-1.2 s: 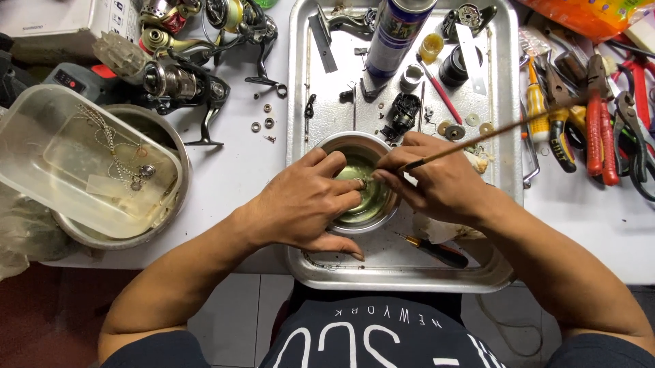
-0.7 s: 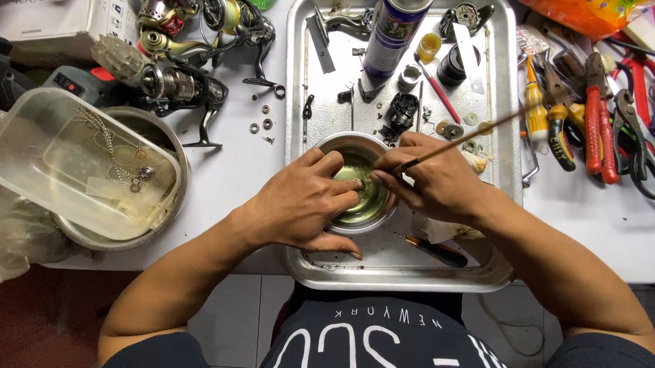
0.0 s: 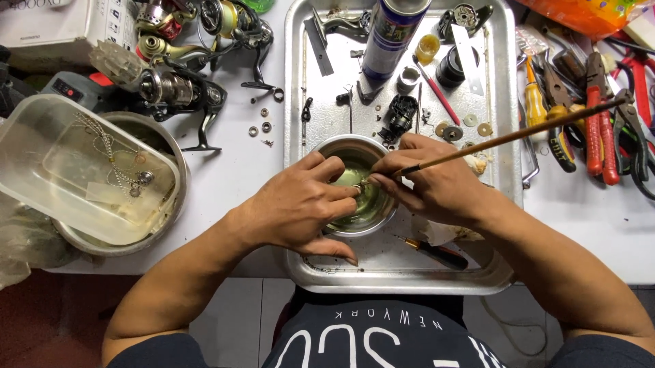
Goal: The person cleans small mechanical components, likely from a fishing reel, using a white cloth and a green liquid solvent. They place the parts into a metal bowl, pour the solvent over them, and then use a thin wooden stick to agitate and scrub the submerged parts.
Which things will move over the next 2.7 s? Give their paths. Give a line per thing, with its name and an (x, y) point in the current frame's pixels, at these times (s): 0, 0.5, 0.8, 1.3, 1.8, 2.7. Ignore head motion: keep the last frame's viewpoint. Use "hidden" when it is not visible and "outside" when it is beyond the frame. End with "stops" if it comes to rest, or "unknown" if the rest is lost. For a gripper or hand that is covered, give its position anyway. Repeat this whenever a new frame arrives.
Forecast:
long thin wooden-handled brush: (497, 140) (510, 141) (494, 137) (481, 136) (444, 147) (474, 124)

